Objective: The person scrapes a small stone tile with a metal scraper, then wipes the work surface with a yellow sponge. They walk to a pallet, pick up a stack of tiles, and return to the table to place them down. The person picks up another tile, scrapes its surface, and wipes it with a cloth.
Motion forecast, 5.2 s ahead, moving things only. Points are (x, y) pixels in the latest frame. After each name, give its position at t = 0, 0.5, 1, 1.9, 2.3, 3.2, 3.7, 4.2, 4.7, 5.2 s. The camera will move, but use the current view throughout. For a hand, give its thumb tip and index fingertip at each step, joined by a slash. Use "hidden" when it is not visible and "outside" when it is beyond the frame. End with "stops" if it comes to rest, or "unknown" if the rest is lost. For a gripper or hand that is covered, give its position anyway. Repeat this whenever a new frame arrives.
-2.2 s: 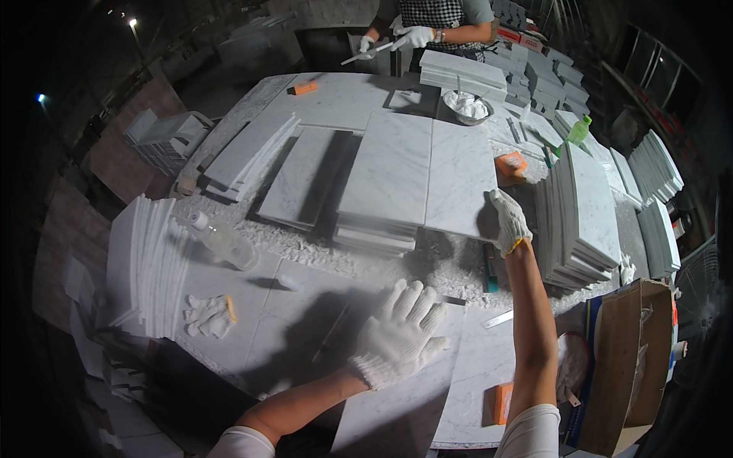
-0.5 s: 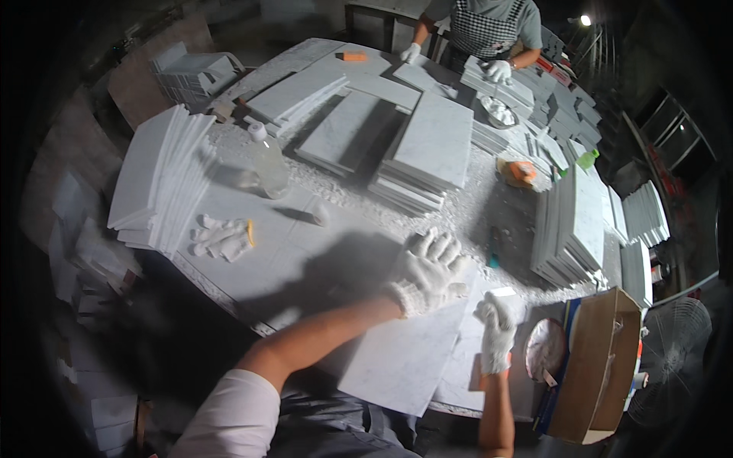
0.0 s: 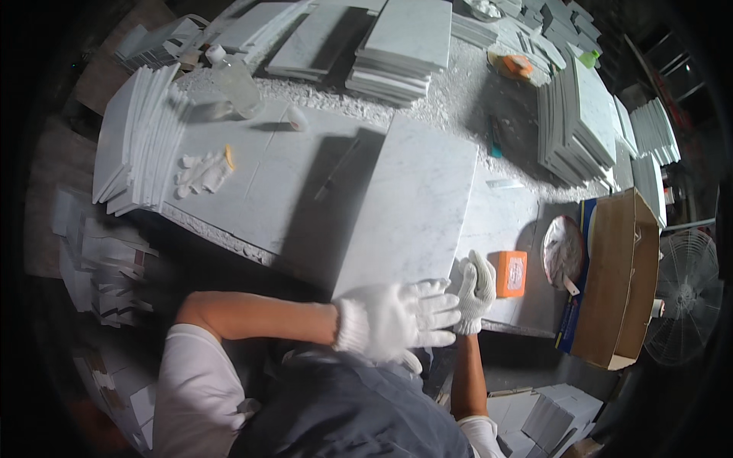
white marble tile: (410, 218) (410, 218) (410, 218) (405, 221) (392, 223) (327, 114) (304, 7) (315, 26) (313, 35) (313, 35)
left hand: (413, 358)/(451, 322) (448, 233)/(460, 181) (315, 251)/(323, 238) (340, 229)/(339, 221) (343, 219)/(339, 215) (276, 125)/(276, 131) (292, 0)/(283, 10) (299, 21)/(291, 32) outside (404, 300)/(432, 275)
right hand: (470, 268)/(476, 255) (467, 264)/(473, 250) (469, 275)/(467, 261) (427, 298)/(443, 273) (461, 289)/(446, 269) (453, 257)/(453, 242) (450, 257)/(449, 246) (440, 277)/(445, 259) (445, 276)/(450, 260) (457, 257)/(453, 244)

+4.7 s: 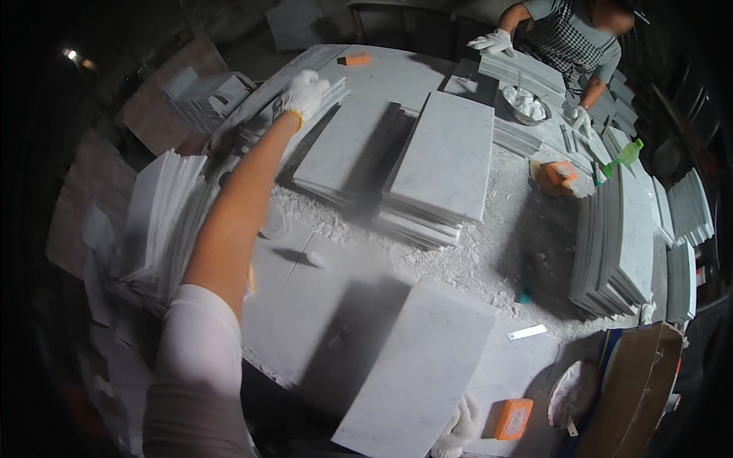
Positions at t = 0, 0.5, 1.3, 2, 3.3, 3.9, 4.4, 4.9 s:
metal scraper blade: (570, 427) (570, 427) (570, 427) (570, 427) (570, 427) (559, 412) (561, 415) (475, 355)
left hand: (327, 85)/(317, 81) (395, 447)/(427, 429) outside outside outside outside outside outside/(441, 457)
right hand: (448, 413)/(457, 399) (460, 407)/(460, 391) (473, 406)/(476, 389) (420, 424)/(437, 401) (580, 425)/(586, 417) (563, 419)/(568, 411) (565, 426)/(570, 415) (490, 366)/(496, 351)

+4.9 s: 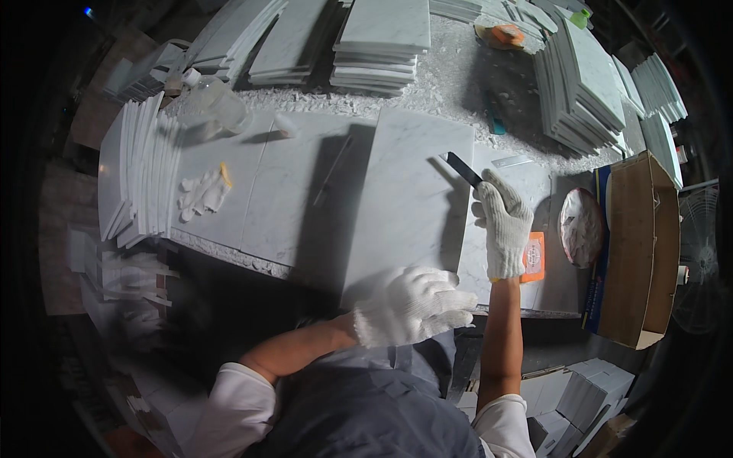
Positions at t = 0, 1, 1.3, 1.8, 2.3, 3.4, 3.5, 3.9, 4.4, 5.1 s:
metal scraper blade: (465, 171) (511, 195) (467, 170) (445, 162) (460, 149) (485, 185) stops
small plastic glue bottle: (284, 126) (283, 124) (280, 124) (294, 183) (313, 187) (390, 145) (393, 145) stops
left hand: (464, 323)/(470, 300) (309, 134)/(272, 126) (301, 123)/(273, 123) (312, 184)/(302, 165) (333, 193)/(319, 166) (376, 156)/(397, 129) (379, 152)/(398, 129) stops
right hand: (485, 185)/(487, 175) (512, 219)/(504, 210) (480, 193)/(481, 167) (460, 171)/(452, 156) (478, 164)/(477, 147) (486, 207)/(505, 189) stops

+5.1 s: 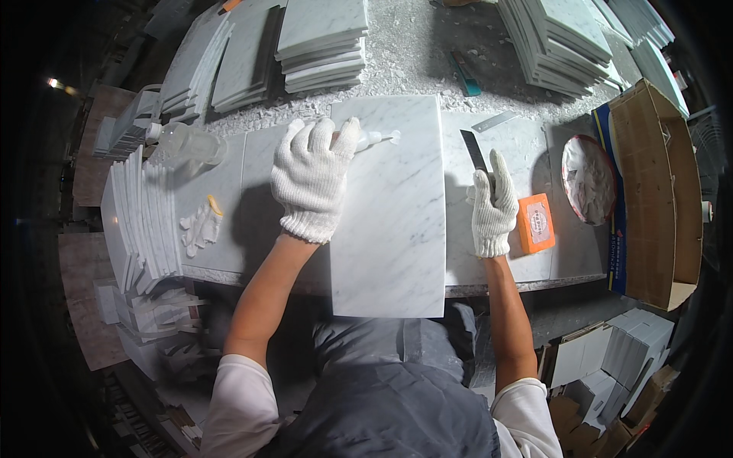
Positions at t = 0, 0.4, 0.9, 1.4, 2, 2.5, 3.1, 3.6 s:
metal scraper blade: (474, 153) (475, 153) (482, 151) (494, 184) (597, 207) (578, 202) (585, 209) (448, 155)
small plastic glue bottle: (346, 142) (345, 142) (274, 156) (253, 187) stops
left hand: (342, 146)/(354, 122) (344, 145)/(352, 124) (296, 159)/(276, 144) (275, 184)/(253, 180) (266, 211)/(235, 201) (318, 228)/(297, 204) (328, 230)/(309, 206) (368, 250)/(356, 222)
right hand: (477, 175)/(496, 153) (478, 175)/(496, 153) (485, 173)/(502, 152) (500, 208)/(509, 188) (596, 231)/(605, 215) (585, 213)/(588, 201) (590, 218)/(591, 207) (471, 171)/(469, 155)

